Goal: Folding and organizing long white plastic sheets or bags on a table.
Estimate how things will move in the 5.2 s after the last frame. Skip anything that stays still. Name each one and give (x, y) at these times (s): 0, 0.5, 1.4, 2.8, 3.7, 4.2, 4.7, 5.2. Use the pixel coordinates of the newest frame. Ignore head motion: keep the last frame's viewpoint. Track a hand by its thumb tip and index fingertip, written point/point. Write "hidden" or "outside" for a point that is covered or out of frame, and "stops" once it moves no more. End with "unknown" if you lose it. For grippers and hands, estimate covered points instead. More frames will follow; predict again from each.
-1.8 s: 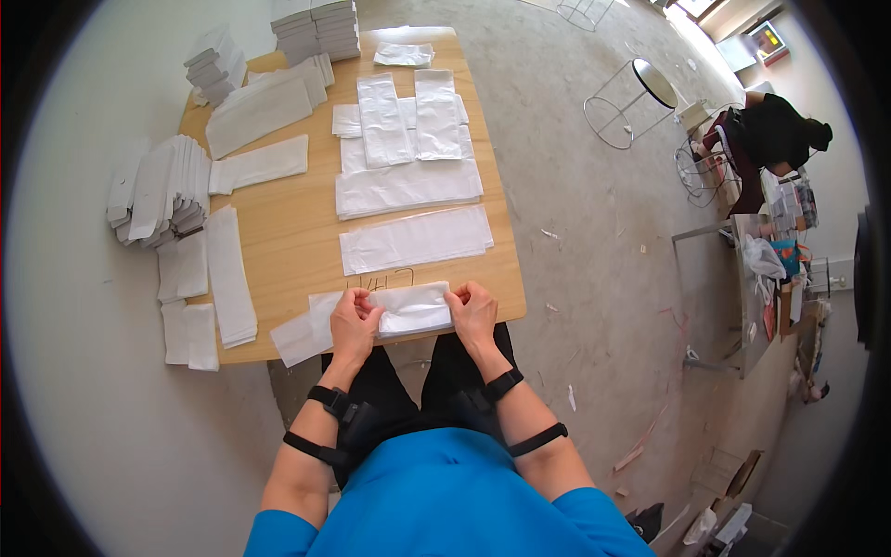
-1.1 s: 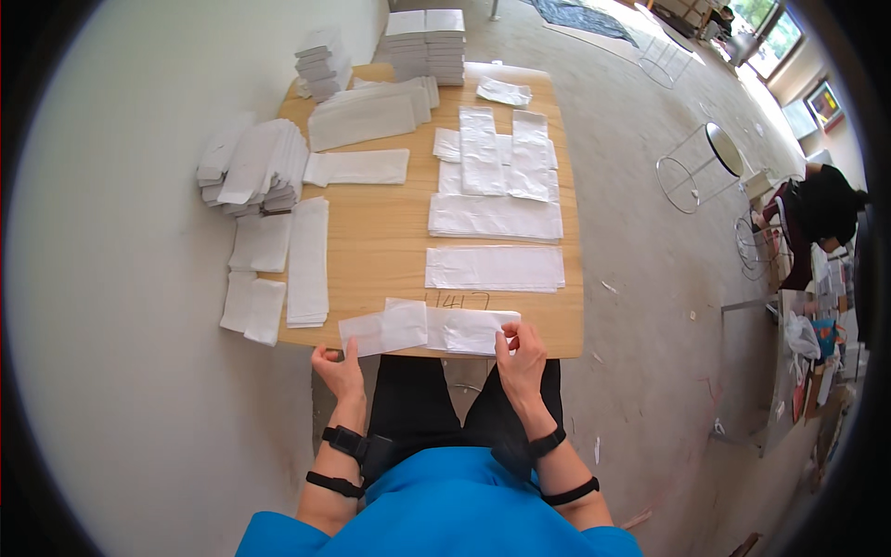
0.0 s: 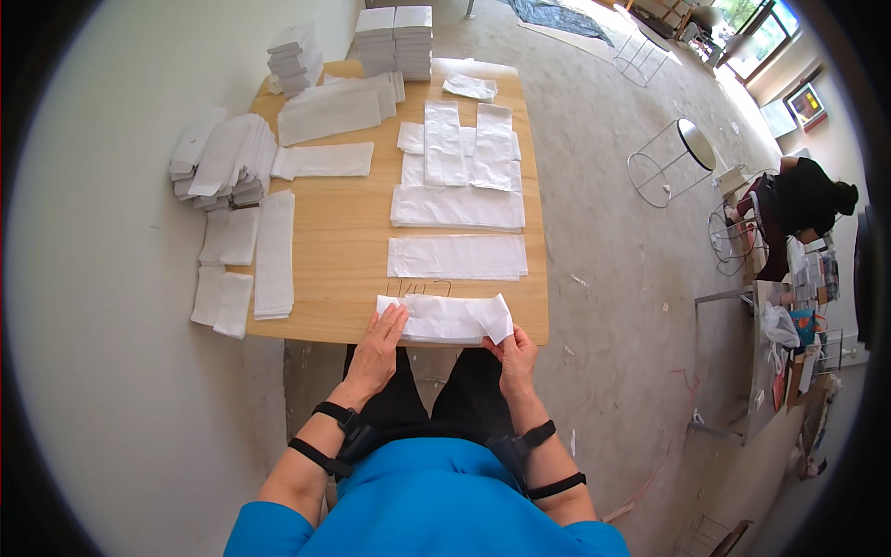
long white plastic sheet: (445, 317) (451, 316) (466, 317) stops
left hand: (390, 342)/(405, 312) (391, 349)/(407, 320) (402, 347)/(401, 319) (422, 332)/(425, 319) (421, 336)/(422, 317) (423, 347)/(419, 289) (418, 348)/(418, 287) (412, 334)/(407, 285)
right hand: (504, 326)/(496, 323) (514, 323)/(507, 324) (439, 312)/(436, 307) (463, 317)/(466, 322) (469, 319)/(475, 319) (457, 340)/(467, 292) (454, 348)/(453, 296) (448, 298)/(457, 279)

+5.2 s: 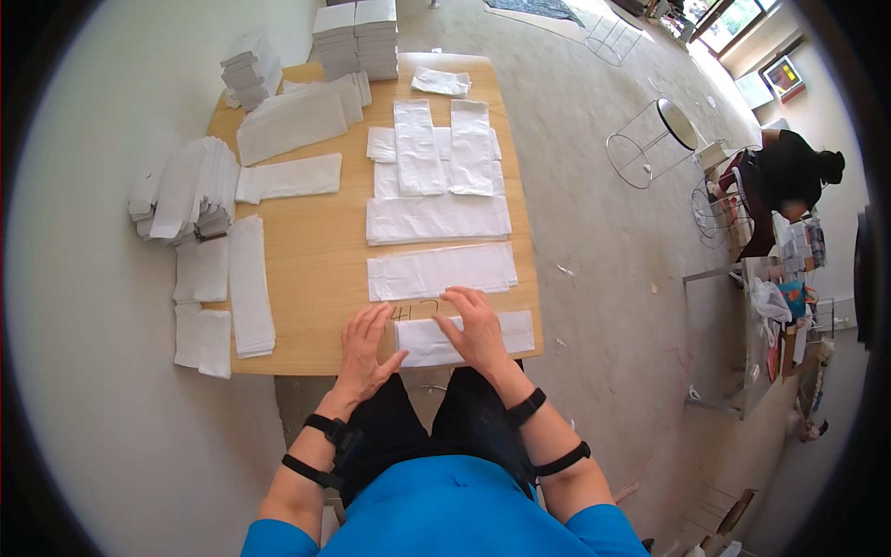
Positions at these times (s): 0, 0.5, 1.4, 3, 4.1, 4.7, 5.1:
long white plastic sheet: (441, 270) (447, 274) (415, 305) (432, 269) (472, 251) (402, 335) (395, 332)
left hand: (403, 358)/(393, 310) (371, 284)/(370, 282) (327, 302)/(325, 303) (364, 265)/(367, 271) (385, 271)/(418, 267) (334, 330)/(342, 322) (324, 326)/(330, 319)
right hand: (438, 318)/(445, 298) (422, 279)/(424, 277) (494, 301)/(485, 299) (493, 260)/(494, 269) (526, 233)/(507, 237) (481, 323)/(475, 317) (469, 328)/(468, 328)

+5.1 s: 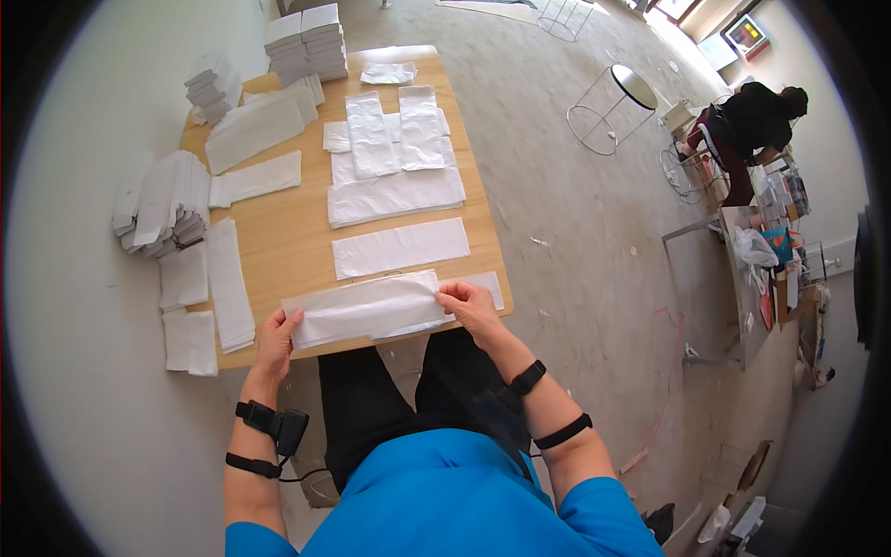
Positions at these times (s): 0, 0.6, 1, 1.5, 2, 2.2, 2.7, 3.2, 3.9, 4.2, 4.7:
long white plastic sheet: (480, 290) (480, 290) (480, 290) (480, 290) (480, 290) (480, 290) (480, 290) (480, 290) (461, 296) (465, 293) (420, 295)
long white plastic sheet: (365, 308) (370, 313) (375, 312) (373, 309) (377, 307) (370, 305) (375, 300) (367, 306) (371, 305) (368, 304) (323, 299)
left hand: (298, 310)/(304, 304) (309, 314)/(312, 311) (307, 316)/(309, 314) (426, 326)/(422, 317) (412, 310)/(409, 312) (408, 308)/(404, 311) (351, 302)/(352, 299) (280, 342)/(277, 340) (422, 317)/(424, 304) (429, 321)/(430, 296) (391, 302)/(377, 290)
right hand: (435, 295)/(436, 296) (436, 302)/(441, 301) (435, 303)/(442, 301) (436, 324)/(447, 315) (436, 324)/(448, 316) (437, 320)/(442, 311) (426, 316)/(427, 305) (446, 303)/(446, 300) (487, 296)/(495, 295) (494, 290)/(502, 288) (404, 313)/(412, 287)

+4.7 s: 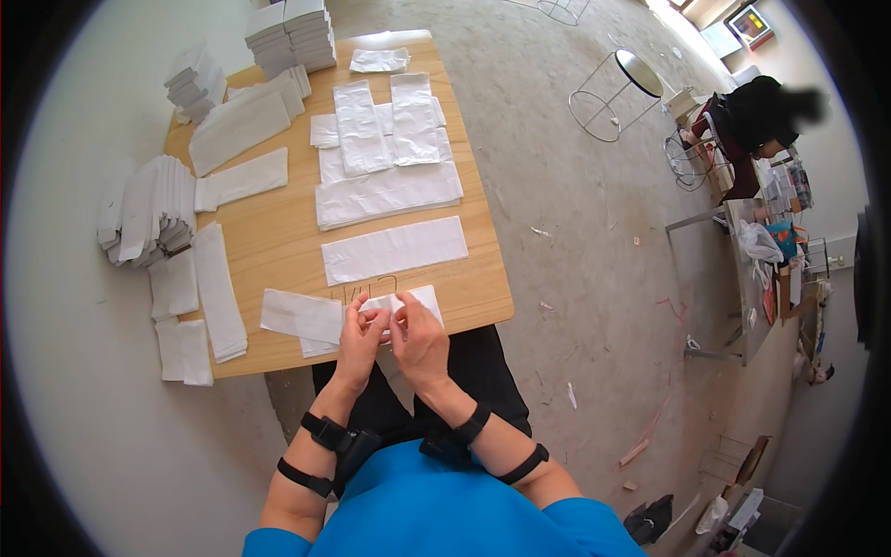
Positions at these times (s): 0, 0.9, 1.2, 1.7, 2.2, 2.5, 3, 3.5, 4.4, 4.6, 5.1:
long white plastic sheet: (411, 306) (397, 316) (395, 317) (395, 315) (393, 319) hidden hidden hidden hidden hidden hidden
long white plastic sheet: (323, 319) (323, 319) (323, 319) (323, 319) (308, 326) (318, 334) (399, 320) stops
left hand: (382, 310)/(368, 294) (366, 315)/(348, 299) (352, 308)/(343, 300) (375, 303)/(380, 306) (272, 318)/(266, 323) (388, 344)/(383, 338) (375, 356)/(350, 315) (377, 362)/(360, 324) (361, 359)/(351, 336) (358, 353)/(351, 341) (351, 338)/(348, 336)
right hand: (396, 321)/(404, 293) (434, 300)/(440, 302) (433, 302)/(438, 303) (421, 305)/(423, 302) (423, 323)/(424, 319) (377, 331)/(375, 320) (473, 296)/(467, 295) (487, 292)/(482, 290) (384, 314)/(381, 308) (381, 311)/(379, 310) (379, 311)/(380, 317)

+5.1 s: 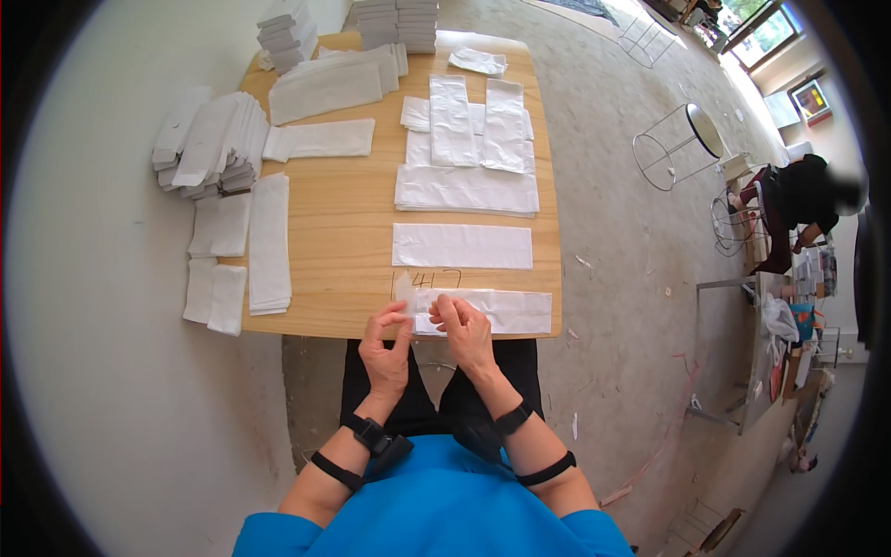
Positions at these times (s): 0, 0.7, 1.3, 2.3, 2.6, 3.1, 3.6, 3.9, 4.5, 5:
long white plastic sheet: (462, 246) (462, 246) (462, 246) (462, 246) (462, 246) (467, 248) (465, 247) (472, 241) (461, 233) (435, 251)
left hand: (406, 321)/(404, 318) (430, 322)/(434, 309) (424, 321)/(425, 302) (428, 339)/(439, 278) (423, 319)/(420, 270) (373, 262)/(376, 257) (398, 243)/(396, 249) (431, 234)/(419, 230) (414, 214)/(411, 215) (356, 217)/(374, 209)
right hand: (440, 301)/(436, 307) (477, 301)/(480, 309) (478, 303)/(481, 310) (473, 336)/(470, 288) (459, 307)/(468, 271) (435, 253)/(439, 251) (437, 250)/(441, 250) (441, 249)/(446, 248) (398, 288)/(413, 273) (523, 253)/(471, 239)

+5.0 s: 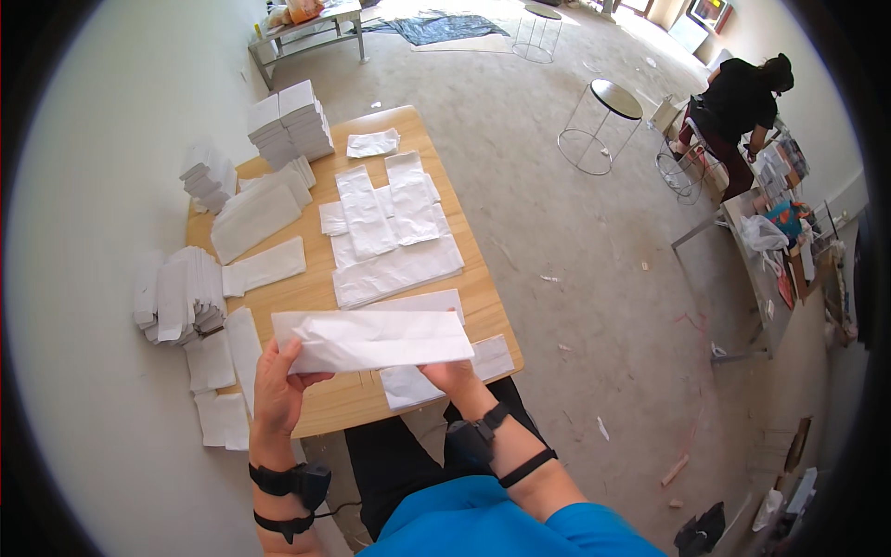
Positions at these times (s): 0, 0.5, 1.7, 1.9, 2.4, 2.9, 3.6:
long white plastic sheet: (373, 340) (375, 407) (388, 385) stops
left hand: (294, 339)/(309, 326) (309, 416)/(317, 405) (327, 395)/(326, 396) (336, 393)/(330, 392) (432, 371)/(435, 376) stops
right hand: (459, 310)/(411, 314) (448, 381)/(440, 383) (447, 366)/(457, 365) (449, 365)/(459, 365) (446, 368)/(456, 366) (441, 375)/(447, 375) (442, 375)/(449, 375)

